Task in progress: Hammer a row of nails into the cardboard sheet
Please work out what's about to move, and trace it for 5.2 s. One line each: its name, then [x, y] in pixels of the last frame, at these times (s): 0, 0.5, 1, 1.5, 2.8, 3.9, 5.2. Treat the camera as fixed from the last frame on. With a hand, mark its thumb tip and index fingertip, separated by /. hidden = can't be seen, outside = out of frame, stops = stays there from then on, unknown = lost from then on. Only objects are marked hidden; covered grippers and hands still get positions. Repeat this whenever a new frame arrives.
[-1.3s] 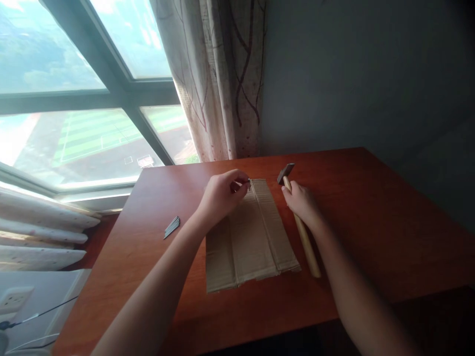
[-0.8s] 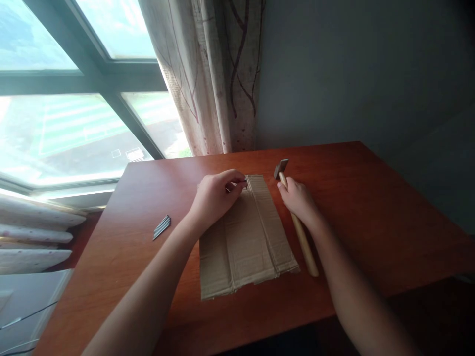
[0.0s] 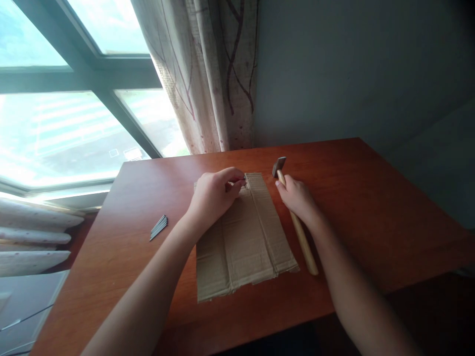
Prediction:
wooden-handled hammer: [292, 209] [293, 208] [300, 210] [309, 225] [312, 229] [301, 233] [332, 173]
left hand: [241, 184]/[242, 184] [241, 185]/[243, 184] [242, 186]/[245, 185] [241, 186]/[246, 184] [234, 195]/[236, 183] unknown
right hand: [279, 183]/[280, 185] [279, 185]/[281, 187] [279, 181]/[279, 186] [272, 183]/[276, 195] [268, 183]/[280, 199] [263, 189]/[276, 204] [326, 148]/[331, 169]

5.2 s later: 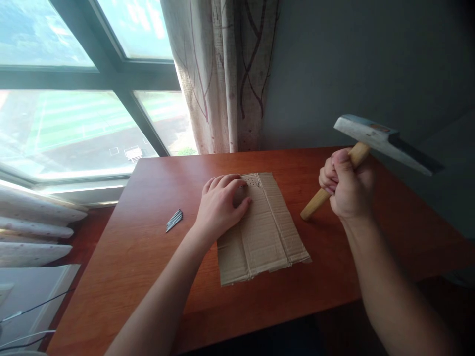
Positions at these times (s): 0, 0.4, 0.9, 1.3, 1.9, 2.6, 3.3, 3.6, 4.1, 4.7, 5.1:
wooden-handled hammer: [345, 171] [346, 170] [347, 170] [351, 175] [354, 176] stops
steel nail: hidden hidden hidden hidden [177, 220] [177, 215] [256, 183] stops
left hand: [248, 198]/[247, 187] [248, 198]/[248, 186] [240, 189]/[239, 175] [176, 210]/[174, 214] [179, 221]/[174, 226] [177, 214]/[173, 218] [252, 182]/[253, 182] stops
right hand: [340, 150]/[342, 169] [344, 153]/[339, 174] [346, 161]/[337, 179] [356, 169]/[338, 183] [359, 172]/[341, 185] [357, 173]/[341, 186] [361, 172]/[343, 186] [361, 174]/[343, 187] [364, 173]/[344, 187] [362, 173]/[344, 187] [359, 172]/[341, 185]

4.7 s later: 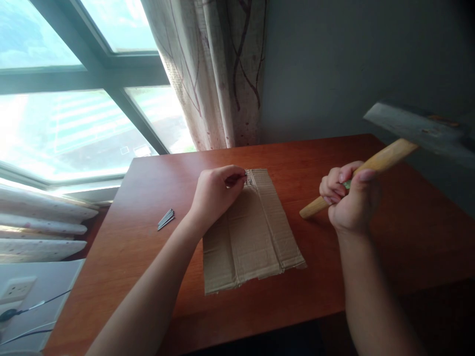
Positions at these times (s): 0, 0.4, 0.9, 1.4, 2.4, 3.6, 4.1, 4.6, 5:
wooden-handled hammer: [363, 172] [360, 171] [317, 179] [305, 178] [311, 173] [302, 182] [321, 170] [336, 180] [342, 176]
left hand: [244, 180]/[245, 180] [244, 180]/[246, 181] [244, 183]/[247, 181] [245, 183]/[249, 182] [243, 192]/[242, 185] [243, 193]/[242, 185] [242, 193]/[242, 185] [216, 184]/[218, 175] [169, 219]/[169, 218]
right hand: [366, 168]/[346, 184] [362, 167]/[342, 181] [296, 170]/[306, 184] [275, 173]/[300, 188] [278, 168]/[297, 186] [274, 175]/[297, 189] [306, 164]/[315, 188] [319, 174]/[326, 195] [326, 169]/[329, 195]

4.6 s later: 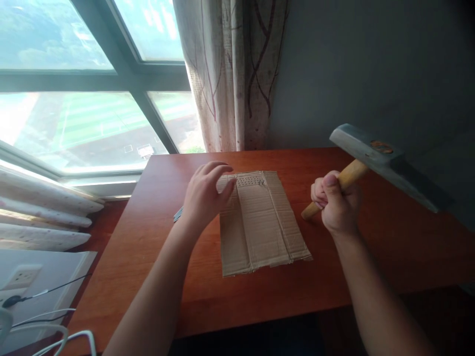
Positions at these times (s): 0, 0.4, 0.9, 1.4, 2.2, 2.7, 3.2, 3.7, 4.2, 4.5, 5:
wooden-handled hammer: [341, 182] [347, 179] [353, 179] [354, 179] [354, 178] [355, 178] [353, 178] [316, 190] [312, 178] [314, 177] [310, 181]
steel nail: hidden hidden [184, 211] [187, 204] [254, 179] stops
left hand: [232, 181]/[233, 174] [184, 211]/[183, 211] [182, 215]/[179, 218] [188, 206]/[185, 205] [251, 180]/[251, 180] [253, 181]/[252, 181] stops
right hand: [327, 175]/[332, 196] [333, 172]/[334, 196] [340, 172]/[339, 196] [342, 172]/[340, 195] [341, 172]/[341, 195] [342, 172]/[341, 195] [339, 173]/[338, 195] [292, 185]/[310, 196] [286, 171]/[300, 189] [286, 170]/[302, 189] [284, 174]/[304, 191]

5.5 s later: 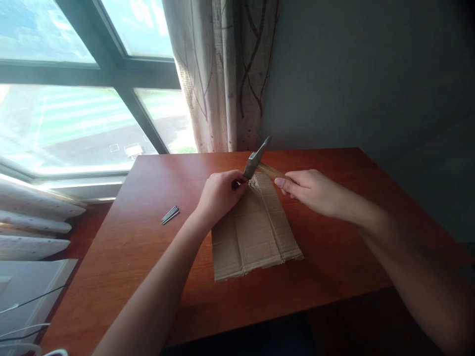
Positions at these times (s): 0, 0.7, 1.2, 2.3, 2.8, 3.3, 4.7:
wooden-handled hammer: [299, 186] [299, 185] [296, 189] [295, 189] [314, 172] [331, 178] [330, 174]
left hand: [242, 185]/[246, 184] [242, 195]/[243, 192] [242, 194]/[242, 191] [242, 195]/[243, 192] [242, 195]/[242, 192] [238, 193]/[241, 188] [192, 206]/[189, 205]
right hand: [274, 180]/[293, 196] [276, 179]/[290, 195] [273, 182]/[290, 197] [271, 182]/[287, 197] [301, 161]/[309, 182] [320, 168]/[321, 191] [320, 165]/[317, 192]

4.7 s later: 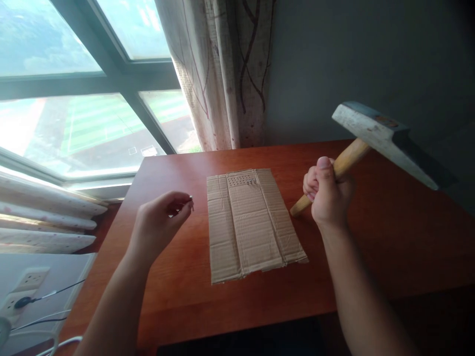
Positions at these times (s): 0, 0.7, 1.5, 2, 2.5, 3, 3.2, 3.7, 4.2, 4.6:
wooden-handled hammer: [338, 168] [340, 168] [341, 169] [339, 170] [307, 190] [302, 173] [295, 180] [298, 181] [299, 177] [296, 183]
steel nail: [192, 204] [243, 179] stops
left hand: [192, 205]/[190, 204] [241, 180]/[241, 180] [242, 180]/[242, 181] [241, 182]/[244, 182] [241, 182]/[244, 183] [241, 183]/[246, 182] [242, 183]/[246, 183] [242, 183]/[246, 183] [242, 192]/[242, 187] [242, 191]/[241, 188]
right hand: [325, 158]/[324, 189] [327, 159]/[326, 190] [327, 160]/[328, 190] [326, 160]/[324, 191] [286, 180]/[299, 192] [273, 167]/[295, 184] [267, 176]/[292, 189] [269, 176]/[290, 192] [269, 174]/[292, 189] [265, 179]/[285, 194]

